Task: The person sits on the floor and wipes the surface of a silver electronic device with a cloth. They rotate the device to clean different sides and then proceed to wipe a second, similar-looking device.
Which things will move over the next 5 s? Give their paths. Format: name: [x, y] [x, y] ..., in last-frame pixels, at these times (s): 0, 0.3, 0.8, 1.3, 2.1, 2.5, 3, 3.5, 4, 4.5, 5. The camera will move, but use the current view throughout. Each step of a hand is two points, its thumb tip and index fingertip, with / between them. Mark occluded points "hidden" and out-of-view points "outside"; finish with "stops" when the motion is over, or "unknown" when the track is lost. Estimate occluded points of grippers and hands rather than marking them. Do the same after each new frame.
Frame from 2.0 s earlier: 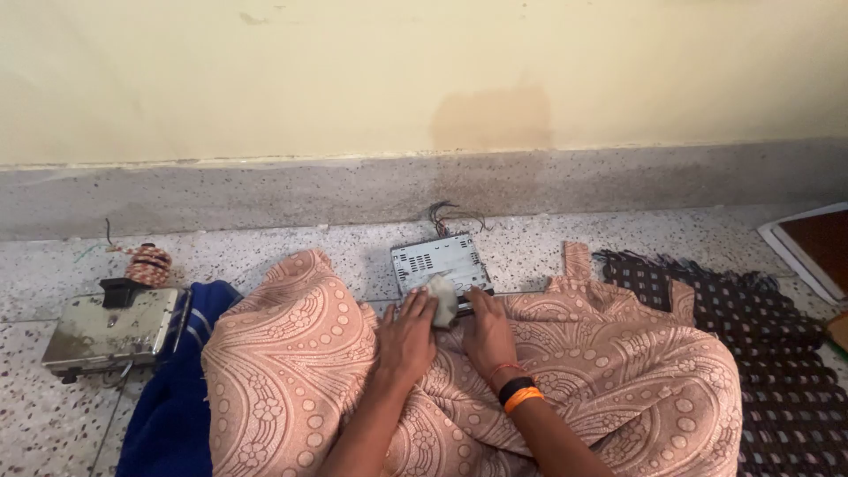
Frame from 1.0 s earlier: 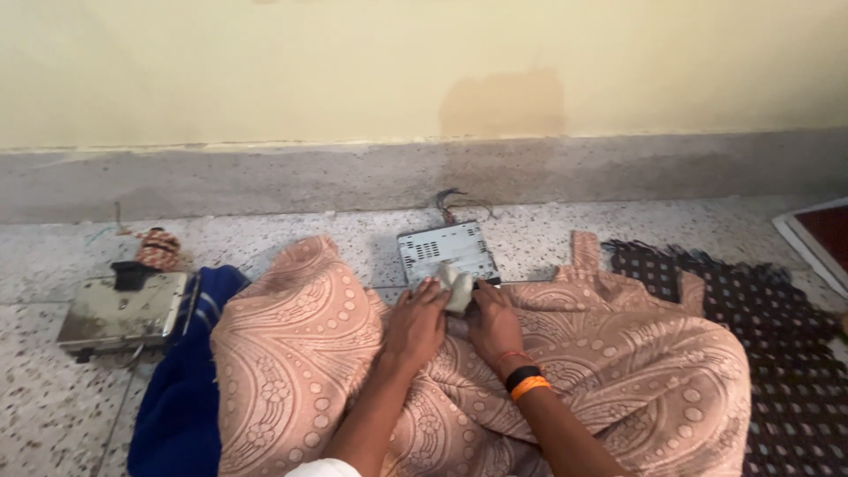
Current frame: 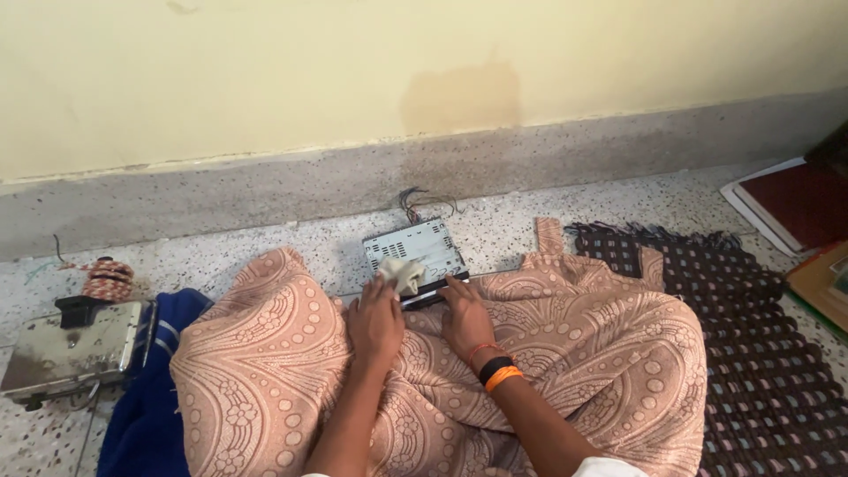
pale grey wiping cloth: [403, 276] [409, 280] [410, 274] [413, 280] [434, 240] [424, 246] [424, 255] [411, 262] [424, 250] [422, 254] [401, 269]
left hand: [394, 298]/[392, 278] [402, 304]/[402, 286] [398, 310]/[397, 295] [375, 316]/[368, 311] [384, 315]/[361, 308] [388, 309]/[375, 301] [384, 308]/[370, 303] [368, 294]/[367, 302] [370, 307]/[363, 300] [368, 290]/[367, 296] [364, 296]/[366, 296]
right hand: [452, 314]/[441, 290] [444, 309]/[441, 288] [435, 295]/[411, 280] [437, 305]/[410, 286] [459, 253]/[431, 242] [448, 256]/[421, 250] [447, 265]/[425, 257] [433, 278]/[418, 263] [437, 266]/[427, 252] [436, 267]/[424, 262] [426, 278]/[407, 277]

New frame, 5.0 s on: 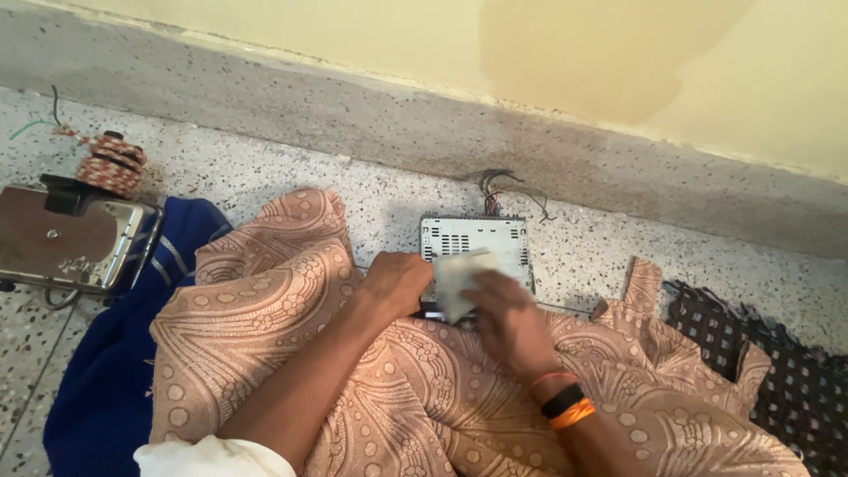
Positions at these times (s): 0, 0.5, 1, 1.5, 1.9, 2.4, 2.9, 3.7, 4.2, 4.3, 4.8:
pale grey wiping cloth: [462, 282] [468, 281] [464, 277] [485, 268] [456, 268] [483, 268] [457, 239] [446, 231] [441, 237] [448, 244] [448, 244]
left hand: [404, 290]/[406, 291] [403, 297]/[401, 289] [400, 295]/[401, 293] [407, 300]/[406, 294] [414, 289]/[416, 278] [474, 316]/[491, 269] [437, 265]/[449, 236] [432, 270]/[434, 235] [405, 259]/[432, 240] [423, 263]/[435, 251] [415, 271]/[431, 262]
right hand: [489, 305]/[466, 295] [485, 313]/[470, 296] [483, 301]/[467, 291] [501, 287]/[484, 279] [466, 303]/[473, 268] [511, 277]/[510, 263] [505, 278]/[512, 254] stops

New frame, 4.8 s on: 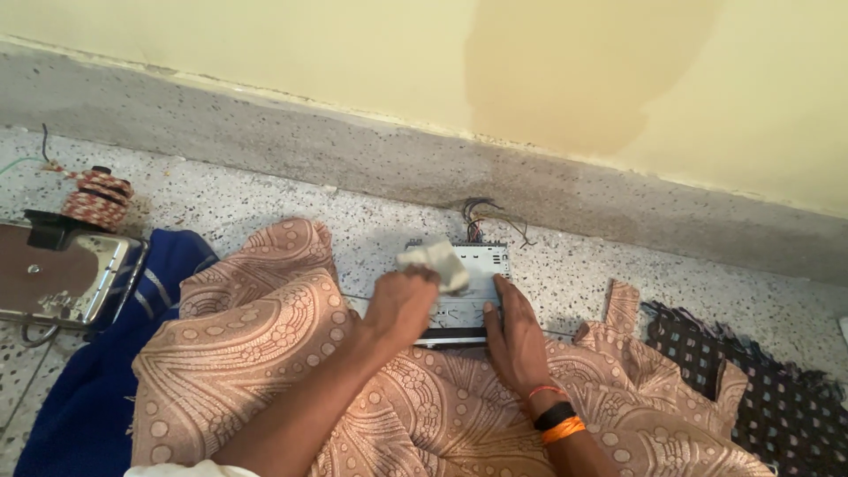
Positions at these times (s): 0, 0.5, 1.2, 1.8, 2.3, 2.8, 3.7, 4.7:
pale grey wiping cloth: [436, 266] [486, 317] [462, 302] [489, 296] [477, 291] [478, 287] [462, 289] [448, 299]
left hand: [403, 294]/[419, 285] [462, 307]/[472, 300] [401, 301]/[416, 269] [402, 303]/[416, 256] [395, 310]/[392, 314] [400, 314]/[387, 282] [394, 321]/[391, 327] [418, 307]/[424, 250]
right hand: [491, 304]/[500, 277] [475, 316]/[485, 291] [478, 314]/[472, 303] [512, 303]/[508, 290] [492, 311]/[485, 293] [492, 308]/[489, 289] [479, 315]/[471, 293] [473, 321]/[455, 294]

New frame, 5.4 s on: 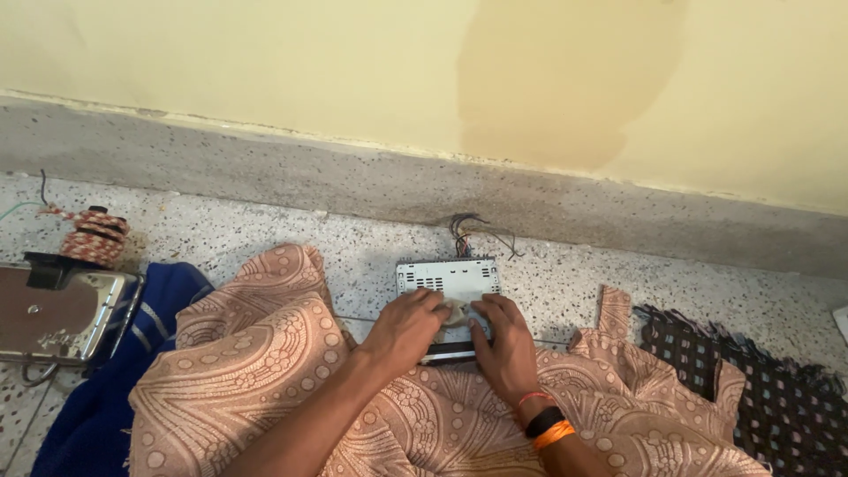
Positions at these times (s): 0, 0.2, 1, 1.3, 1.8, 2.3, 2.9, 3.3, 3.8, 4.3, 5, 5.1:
pale grey wiping cloth: [450, 313] [431, 294] [445, 306] [418, 288] [420, 284] [412, 277] [422, 282] [415, 278] [416, 279] [423, 283] [448, 294] [456, 293]
left hand: [415, 323]/[444, 309] [416, 314]/[424, 295] [411, 318]/[441, 305] [389, 298]/[413, 280] [390, 299]/[414, 273] [388, 295]/[412, 276] [393, 298]/[420, 273] [390, 298]/[412, 270] [402, 293]/[409, 274] [412, 296]/[411, 282] [415, 318]/[421, 296] [405, 321]/[408, 290]
right hand: [474, 321]/[477, 304] [475, 324]/[476, 308] [474, 324]/[475, 308] [474, 326]/[475, 309] [475, 326]/[475, 309] [474, 326]/[475, 309] [474, 326]/[475, 308] [476, 327]/[475, 308] [475, 328]/[475, 310] [475, 328]/[474, 308] [441, 342]/[450, 302] [445, 343]/[462, 295]

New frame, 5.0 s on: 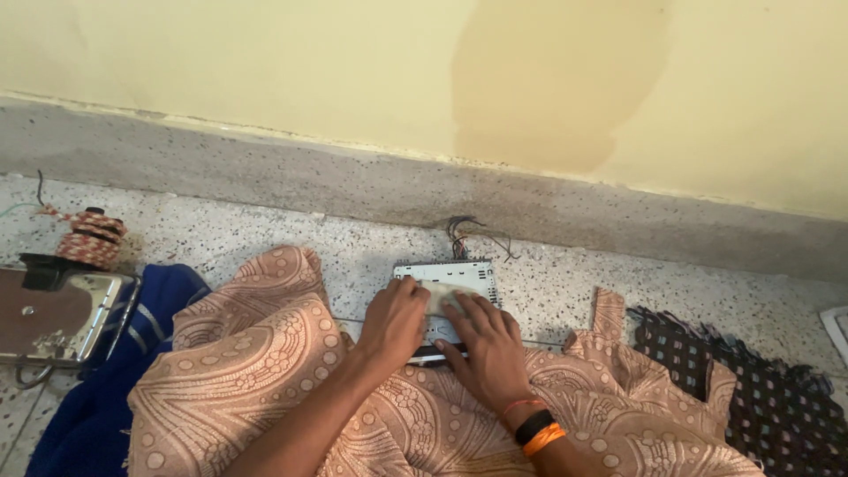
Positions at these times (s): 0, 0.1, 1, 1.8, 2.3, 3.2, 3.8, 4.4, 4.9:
pale grey wiping cloth: [445, 295] [454, 294] [459, 282] [429, 304] [419, 284] [418, 302] [421, 303] [422, 300] [438, 297]
left hand: [412, 319]/[418, 297] [402, 322]/[405, 292] [397, 322]/[404, 278] [379, 311]/[377, 273] [382, 322]/[382, 316] [392, 329]/[391, 323] [391, 329]/[395, 325] [386, 331]/[391, 331] [388, 330]/[392, 331]
right hand: [439, 343]/[447, 304] [442, 344]/[460, 296] [455, 310]/[462, 301] [418, 301]/[427, 292] [408, 280]/[415, 274] [404, 297]/[414, 293] [408, 300]/[422, 295] [413, 298]/[425, 297] [428, 297]/[440, 295]

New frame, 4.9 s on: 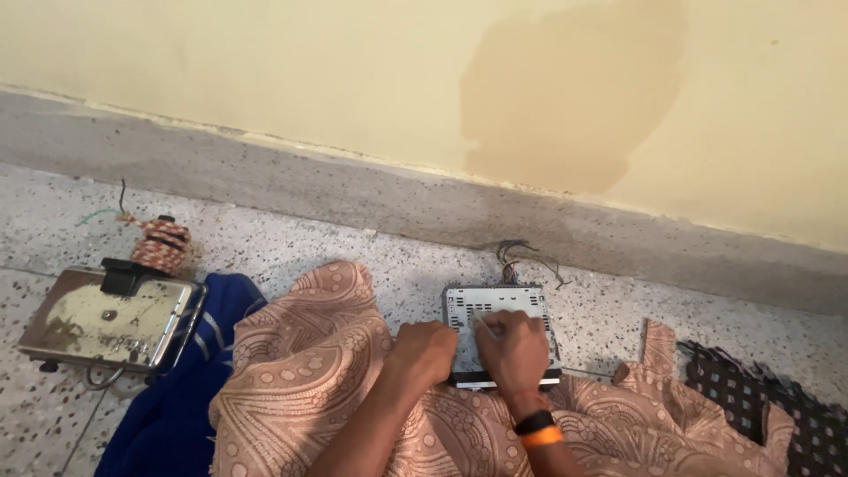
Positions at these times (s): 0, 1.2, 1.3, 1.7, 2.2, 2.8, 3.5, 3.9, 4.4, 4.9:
pale grey wiping cloth: [488, 325] [497, 318] [493, 321] [492, 300] [486, 319] [487, 315] [480, 322] [471, 307] [454, 311] [458, 328]
left hand: [435, 355]/[438, 356] [436, 364]/[438, 362] [439, 364]/[438, 361] [439, 368]/[437, 365] [442, 366]/[438, 364] [442, 371]/[438, 368] [438, 369]/[432, 365] [429, 359]/[429, 358] [427, 359]/[426, 357] [435, 361]/[433, 355]
right hand: [478, 325]/[489, 323] [497, 327]/[500, 322] [502, 335]/[500, 324] [497, 310]/[495, 304] [490, 326]/[493, 320] [483, 317]/[493, 313] [473, 327]/[482, 321] [462, 305]/[470, 302] [452, 315]/[457, 310] [458, 332]/[459, 325]

